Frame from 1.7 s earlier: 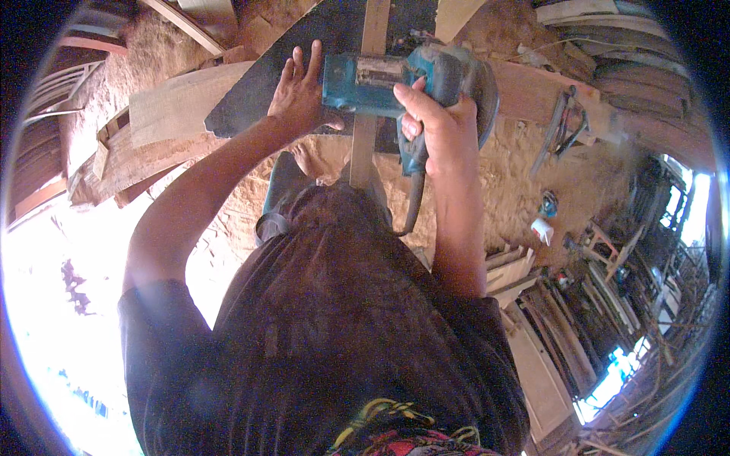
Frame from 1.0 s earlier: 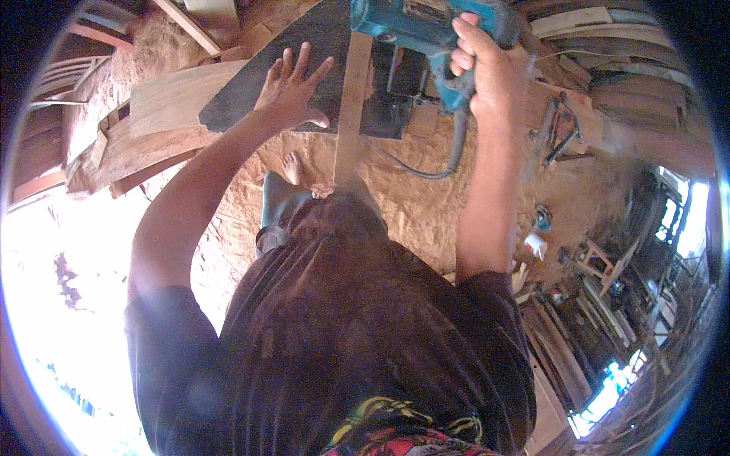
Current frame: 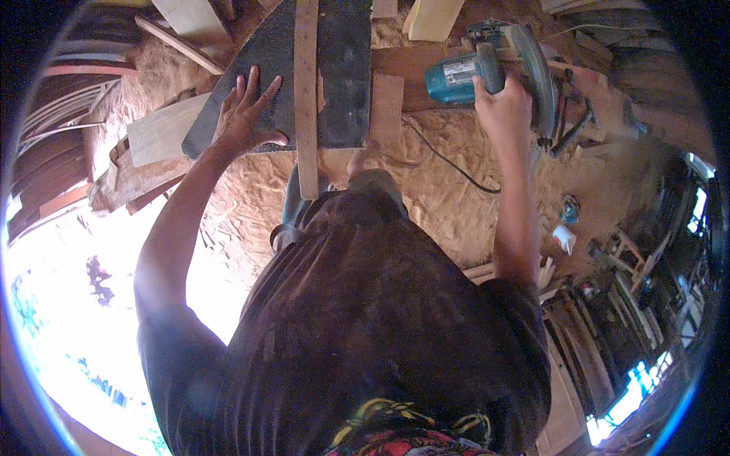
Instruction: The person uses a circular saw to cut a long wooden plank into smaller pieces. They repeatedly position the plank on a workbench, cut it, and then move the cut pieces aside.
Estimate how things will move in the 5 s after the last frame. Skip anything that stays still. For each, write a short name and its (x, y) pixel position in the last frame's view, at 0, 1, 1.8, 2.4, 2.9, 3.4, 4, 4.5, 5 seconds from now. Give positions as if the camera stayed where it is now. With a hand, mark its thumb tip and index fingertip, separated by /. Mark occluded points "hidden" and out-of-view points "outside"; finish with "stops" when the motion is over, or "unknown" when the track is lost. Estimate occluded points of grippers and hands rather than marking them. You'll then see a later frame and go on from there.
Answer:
teal circular saw: (496, 78) (489, 107) stops
black saw guide board with wooden strip: (297, 82) (301, 69) (297, 69) (320, 77) (564, 289) (556, 285) (577, 268) (598, 243) (590, 242)
wooden plank with tenon ends: (163, 130) (163, 130) (163, 130) (163, 130) (268, 96) (267, 71) (265, 88) (253, 125) (263, 122)
small wood offcut: (387, 107) (391, 99) (142, 334) hidden hidden hidden hidden hidden hidden
left hand: (282, 142)/(280, 77) (289, 127)/(284, 67) (284, 159)/(277, 133) (227, 138)/(190, 107) (254, 131)/(256, 67) (237, 114)/(250, 46) (240, 115)/(224, 65) (242, 152)/(235, 122) (266, 140)/(279, 105)
right hand: (473, 76)/(493, 81) (379, 118)/(405, 118) (183, 244)/(168, 215) (324, 164)/(333, 161) (517, 301)/(507, 299) (508, 304)/(497, 303) (526, 301)/(512, 299) (545, 286)/(538, 281) (534, 279)/(527, 273)

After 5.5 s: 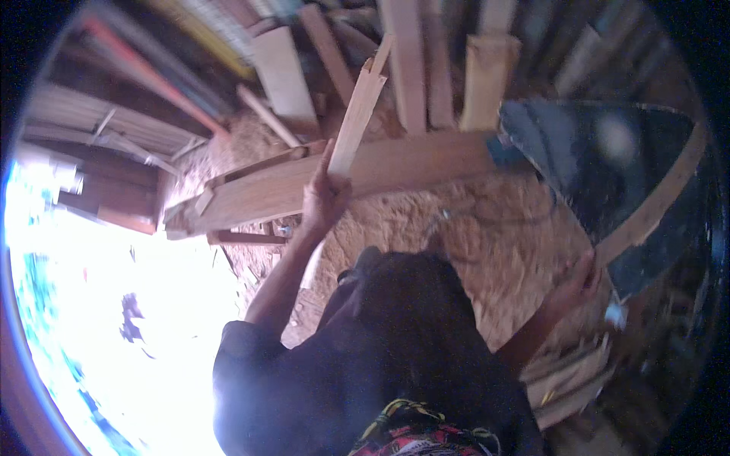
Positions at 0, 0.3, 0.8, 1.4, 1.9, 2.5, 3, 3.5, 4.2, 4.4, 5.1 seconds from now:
black saw guide board with wooden strip: (610, 177) (547, 91) (441, 99) (409, 111) (424, 110) (585, 106) (590, 147) (548, 141) (373, 167) (365, 165) (371, 155)
wooden plank with tenon ends: (340, 165) (293, 174) (238, 239) (230, 267) (238, 257) (304, 164) (277, 133) (336, 178) (448, 163) stops
left hand: (343, 185)/(329, 145) (310, 178)/(276, 160) (256, 226)/(222, 234) (249, 250)/(223, 262) (253, 245)/(232, 250) (297, 184)/(298, 144) (217, 120)/(209, 111) (278, 195)/(286, 191) (269, 185)/(271, 188) (316, 169)/(309, 157) (320, 163)/(319, 155)
right hand: (592, 253)/(587, 251) (551, 185)/(543, 189) (474, 168)/(477, 179) (451, 166)/(459, 180) (463, 171)/(466, 179) (597, 205)/(592, 206) (615, 226)/(609, 225) (576, 221)/(572, 222) (396, 221)/(394, 230) (391, 212)/(387, 226) (393, 198)/(394, 204)

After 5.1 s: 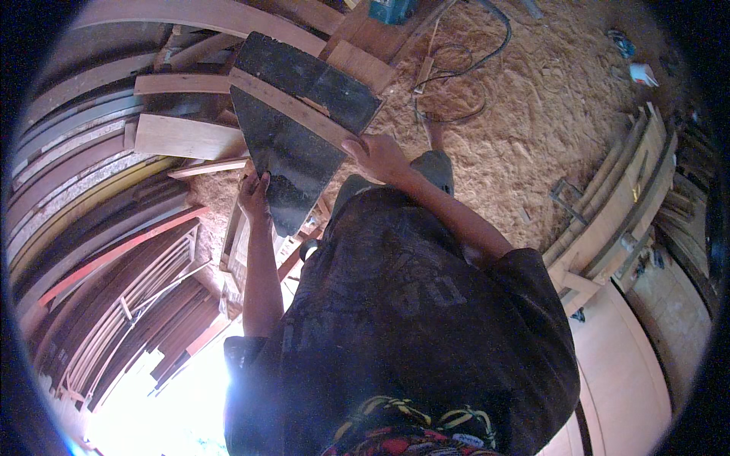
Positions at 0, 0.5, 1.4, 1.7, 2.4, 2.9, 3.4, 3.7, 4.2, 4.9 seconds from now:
teal circular saw: (397, 9) (397, 9) (397, 9) (397, 9) (397, 9) (397, 9) (397, 9) (397, 9) outside (392, 152)
black saw guide board with wooden strip: (297, 123) (295, 121) (294, 123) (294, 125) (292, 124) (295, 122) (299, 123) (300, 123) (304, 124) (311, 124)
left hand: (266, 174)/(260, 168) (268, 174)/(261, 169) (266, 177)/(259, 171) (267, 176)/(260, 170) (265, 178)/(259, 173) (266, 178)/(255, 173) (348, 169)/(291, 137) (351, 169)/(295, 137) (349, 169)/(295, 135) (350, 149)/(294, 120)
right hand: (345, 145)/(354, 143) (343, 145)/(356, 150) (344, 147)/(358, 151) (342, 147)/(359, 152) (342, 148)/(359, 153) (345, 145)/(359, 150) (370, 157)/(374, 142) outside outside (420, 151)/(418, 129)

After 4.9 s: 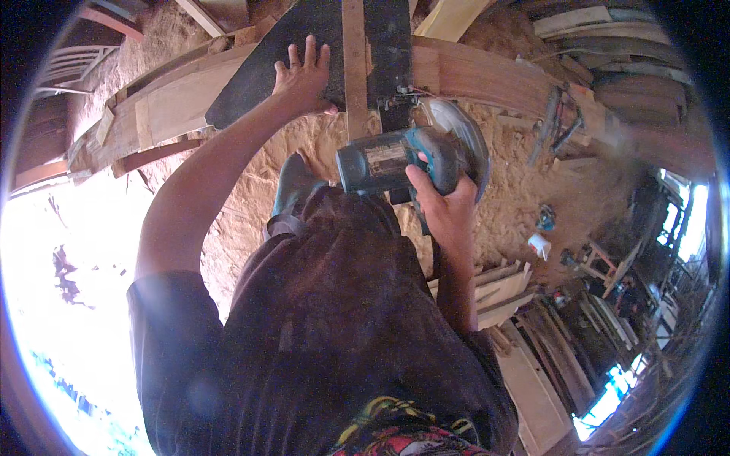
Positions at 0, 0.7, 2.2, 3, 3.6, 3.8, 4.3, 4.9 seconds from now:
teal circular saw: (420, 160) (397, 123) (391, 47) (465, 5) (523, 81) stops
black saw guide board with wooden strip: (331, 63) (333, 56) (316, 51) (325, 58) (328, 57) (324, 56) (327, 55) (330, 51)
left hand: (331, 109)/(324, 45) (328, 112)/(330, 52) (334, 124)/(335, 64) (324, 120)/(324, 53) (315, 125)/(313, 56) (311, 126)/(311, 57) (317, 123)/(313, 54) (322, 121)/(320, 53)
right hand: (413, 172)/(422, 157) (389, 147)/(404, 143) (381, 60)/(401, 57) (475, 7)/(481, 5) (513, 78)/(524, 88) (504, 75)/(517, 84) (491, 68)/(511, 63) (405, 84)/(426, 91)

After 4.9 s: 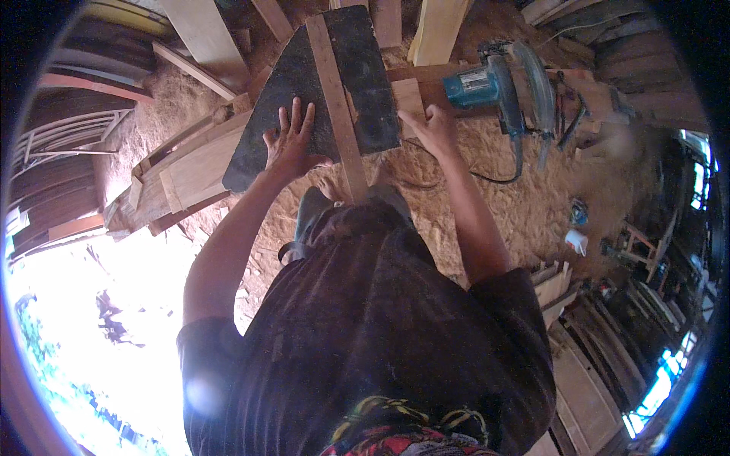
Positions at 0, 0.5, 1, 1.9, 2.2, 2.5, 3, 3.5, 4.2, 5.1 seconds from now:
black saw guide board with wooden strip: (319, 100) (322, 98) (325, 94) (477, 116) (612, 184) (622, 199) (610, 168) (628, 181) (481, 163) (311, 90)
wooden plank with tenon ends: (201, 171) (201, 171) (201, 171) (201, 171) (288, 124) (286, 128) (283, 114) (280, 113) (269, 128) (406, 98)
small wood offcut: (408, 105) (342, 105) (199, 167) hidden hidden hidden hidden hidden hidden hidden
left hand: (328, 166)/(311, 104) (334, 158)/(314, 100) (332, 143)/(316, 108) (284, 169)/(268, 136) (293, 154)/(291, 116) (278, 152)/(291, 113) (258, 145)/(283, 96) (262, 135)/(252, 102) (273, 98)/(272, 89) (253, 94)/(253, 89)
right hand: (396, 116)/(420, 116) (333, 117)/(351, 101) (219, 200)/(223, 177) (469, 190)/(469, 187) (571, 237)/(561, 243) (576, 251)/(569, 249) (579, 232)/(574, 229) (604, 240)/(592, 228) (475, 235)/(455, 240) (328, 150)/(330, 155)

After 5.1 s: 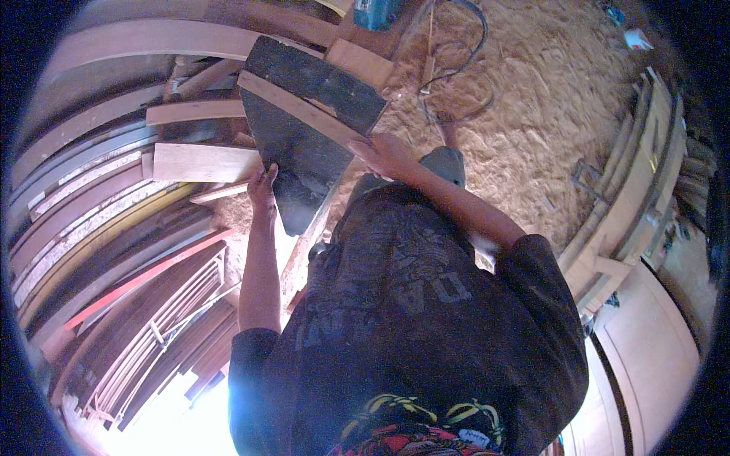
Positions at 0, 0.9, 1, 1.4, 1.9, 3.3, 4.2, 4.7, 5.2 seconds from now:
right hand: (351, 152)/(362, 153) (349, 140)/(366, 158) stops

